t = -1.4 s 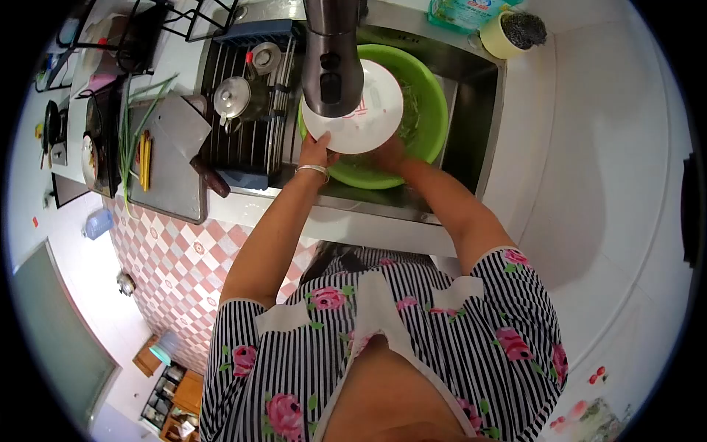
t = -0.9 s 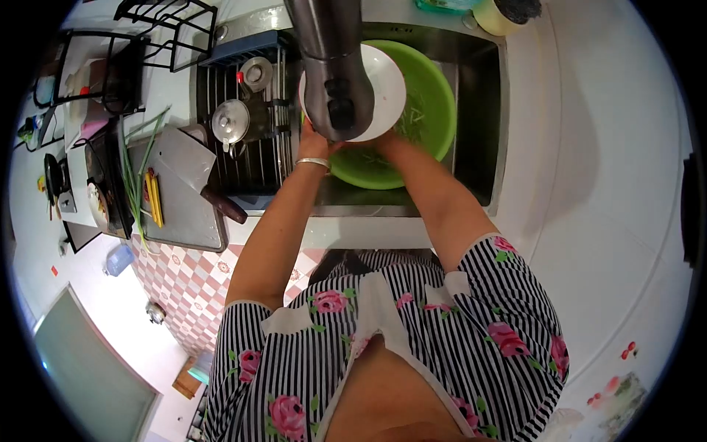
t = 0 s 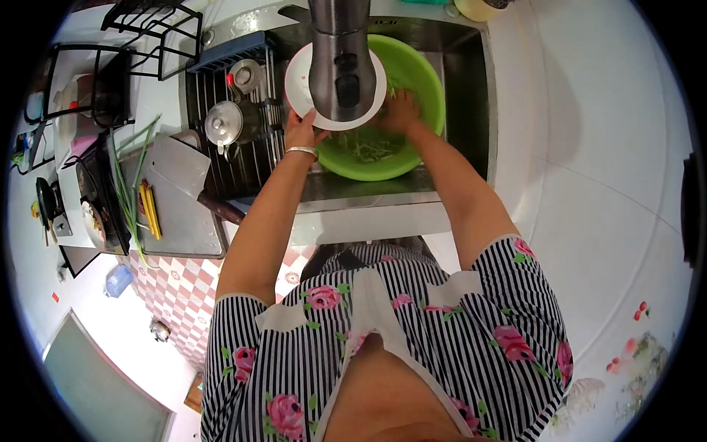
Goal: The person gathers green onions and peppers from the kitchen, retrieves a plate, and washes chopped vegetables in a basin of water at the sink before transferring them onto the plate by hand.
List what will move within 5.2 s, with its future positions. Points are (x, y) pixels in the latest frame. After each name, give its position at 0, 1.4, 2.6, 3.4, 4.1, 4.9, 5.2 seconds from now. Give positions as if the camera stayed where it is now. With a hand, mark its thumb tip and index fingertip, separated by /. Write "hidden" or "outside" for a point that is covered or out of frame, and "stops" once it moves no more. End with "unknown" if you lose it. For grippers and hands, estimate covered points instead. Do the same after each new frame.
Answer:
white plate with red pattern: (334, 85) (319, 89) (326, 100) (339, 109) (317, 117) (312, 117) (307, 119)
chopped green vegetable stalks: (378, 138) (381, 131) (399, 120) (325, 141) (302, 128) (302, 133) (299, 140)
left hand: (313, 111)/(305, 103) (303, 118)/(296, 109) (310, 127)/(299, 118) (320, 137)/(313, 129) (299, 147)/(294, 138) (296, 149)/(287, 140) (292, 150)/(283, 141)
right hand: (369, 124)/(384, 90) (353, 105)/(359, 66) (398, 118)/(402, 100) (328, 130)/(325, 105) (366, 109)/(369, 85) (360, 134)/(361, 122) (374, 114)/(378, 99)

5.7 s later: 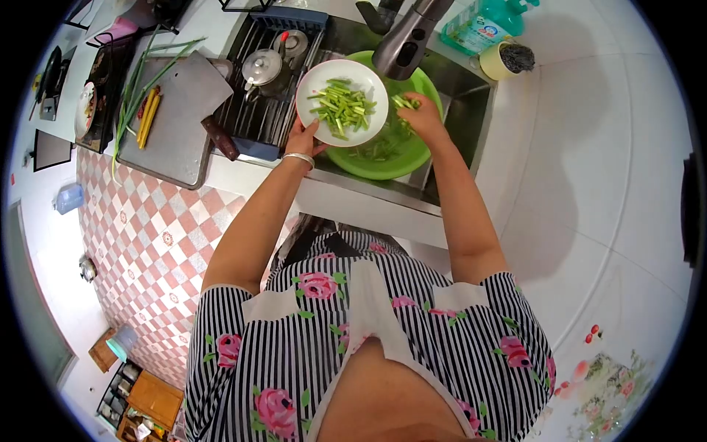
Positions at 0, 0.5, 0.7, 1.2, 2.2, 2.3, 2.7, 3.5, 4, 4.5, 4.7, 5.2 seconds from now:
left hand: (319, 120)/(311, 110) (331, 124)/(328, 117) (320, 120)/(318, 114) (318, 118)/(316, 113) (314, 117)/(308, 110) (314, 118)/(308, 110) (318, 121)/(312, 112) (320, 123)/(318, 115) (318, 124)/(316, 115) (317, 124)/(314, 116) (316, 124)/(313, 116) (322, 123)/(319, 115)
right hand: (397, 111)/(400, 98) (356, 85)/(355, 80) (419, 75)/(414, 78) (358, 124)/(369, 106) (382, 119)/(385, 115) (387, 122)/(393, 117) (404, 112)/(406, 108) (409, 80)/(408, 74) (378, 137)/(389, 123) (343, 147)/(344, 125) (357, 135)/(359, 118) (410, 124)/(415, 118)

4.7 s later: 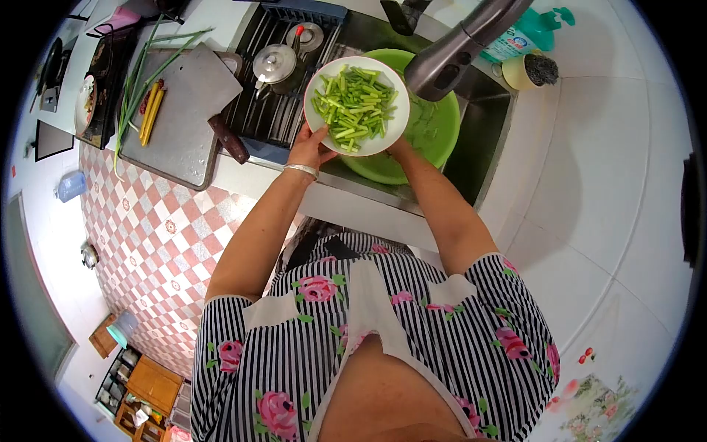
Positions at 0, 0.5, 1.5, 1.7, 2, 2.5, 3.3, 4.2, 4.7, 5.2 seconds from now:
white plate with red pattern: (357, 106) (362, 106) (381, 113) (382, 115) (386, 118) (378, 109) (363, 104) (366, 107) (370, 109) (354, 103)
chopped green vegetable stalks: (353, 106) (360, 106) (377, 114) (377, 115) (380, 122) (376, 108) (360, 102) (363, 105) (362, 109) (350, 101)
left hand: (326, 125)/(322, 116) (332, 124)/(328, 114) (354, 126)/(353, 119) (355, 127)/(353, 121) (359, 129)/(356, 122) (344, 123)/(342, 115) (329, 121)/(328, 113) (336, 121)/(333, 113) (339, 126)/(338, 117) (320, 122)/(319, 111)
right hand: (367, 135)/(370, 116) (423, 127)/(428, 120) (400, 119)/(398, 98) (401, 116)/(394, 96) (387, 110)/(371, 96) (432, 80)/(426, 70) (353, 143)/(356, 120) (406, 123)/(403, 112) (382, 109)/(381, 95) (404, 108)/(416, 96)

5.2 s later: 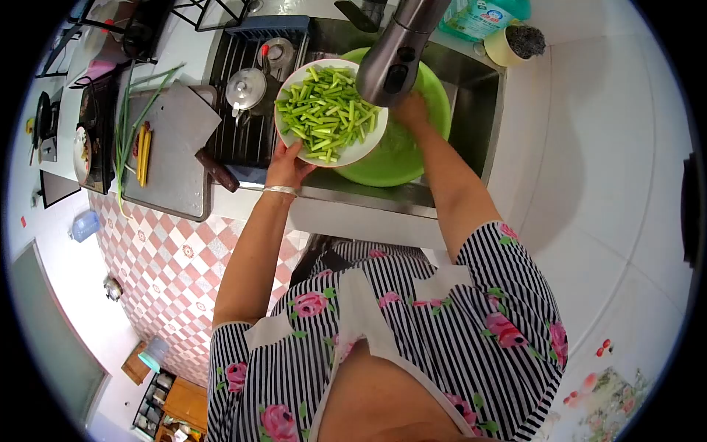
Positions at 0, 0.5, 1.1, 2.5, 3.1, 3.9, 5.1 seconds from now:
white plate with red pattern: (331, 113) (335, 114) (344, 111) (332, 114) (336, 113) (345, 109) (331, 98)
chopped green vegetable stalks: (327, 112) (331, 113) (341, 110) (330, 112) (334, 112) (340, 109) (328, 98)
left hand: (299, 139)/(298, 127) (304, 138)/(302, 127) (314, 134)/(310, 121) (303, 139)/(302, 129) (308, 138)/(305, 125) (316, 132)/(313, 122) (303, 123)/(301, 114)
right hand: (391, 106)/(403, 90) (333, 151)/(335, 126) (399, 126)/(402, 114) (345, 130)/(350, 113) (395, 124)/(393, 127) (386, 100)/(375, 94) (329, 139)/(327, 120)

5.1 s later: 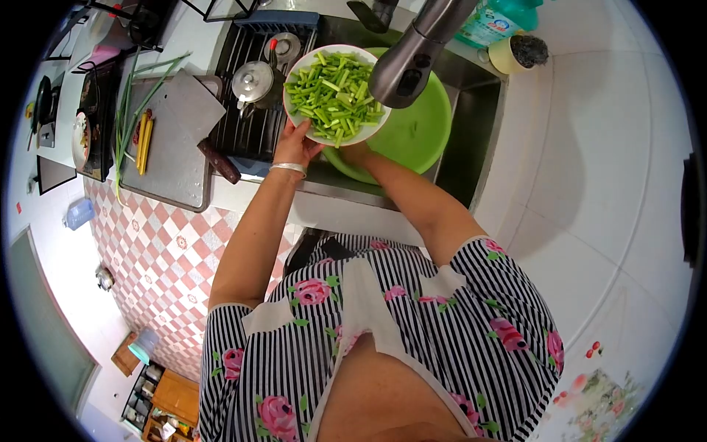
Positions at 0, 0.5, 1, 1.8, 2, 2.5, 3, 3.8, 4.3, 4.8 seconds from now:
white plate with red pattern: (337, 95) (340, 98) (343, 100) (335, 103) (338, 104) (345, 109) (343, 110) (336, 103) (340, 103) (340, 112)
chopped green vegetable stalks: (334, 95) (337, 98) (339, 101) (333, 103) (336, 104) (341, 109) (340, 110) (332, 103) (337, 103) (335, 111)
left hand: (308, 119)/(306, 109) (309, 122)/(309, 112) (311, 124)/(310, 115) (305, 126)/(303, 114) (306, 128)/(306, 117) (314, 131)/(312, 119) (309, 133)/(309, 122) (302, 127)/(302, 116) (310, 127)/(311, 115) (306, 135)/(305, 121)
right hand: (331, 135)/(330, 116) (408, 112)/(408, 111) (417, 90)/(423, 90) (336, 147)/(336, 127) (350, 147)/(350, 145) (384, 100)/(384, 90) (427, 74)/(418, 71) (335, 141)/(331, 123) (384, 115)/(383, 109) (418, 88)/(421, 85)

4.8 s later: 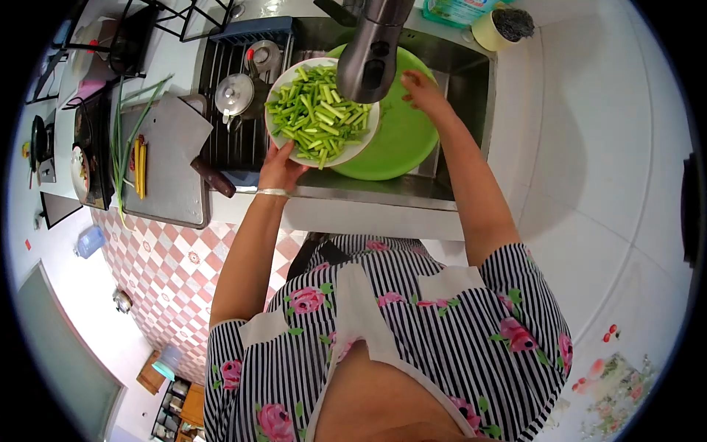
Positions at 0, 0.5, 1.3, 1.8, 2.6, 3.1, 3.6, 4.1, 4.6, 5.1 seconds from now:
white plate with red pattern: (323, 113) (309, 120) (321, 118) (328, 118) (314, 130) (306, 129) (312, 127) (317, 123) (329, 119) (319, 110)
chopped green vegetable stalks: (318, 113) (306, 120) (318, 118) (324, 119) (310, 130) (302, 130) (310, 126) (313, 122) (319, 119) (316, 111)
left hand: (291, 141)/(290, 127) (281, 151)/(279, 137) (292, 146)/(290, 133) (298, 145)/(298, 133) (283, 161)/(282, 148) (276, 161)/(275, 149) (283, 156)/(282, 143) (286, 151)/(285, 138) (300, 145)/(298, 131) (289, 141)/(288, 128)
right hand: (400, 78)/(404, 74) (328, 130)/(332, 111) (337, 160)/(327, 145) (377, 97)/(378, 91) (392, 88)/(404, 78) (317, 138)/(318, 124) (331, 154)/(330, 147) (384, 123)/(383, 126) (328, 141)/(323, 127) (394, 103)/(403, 94)

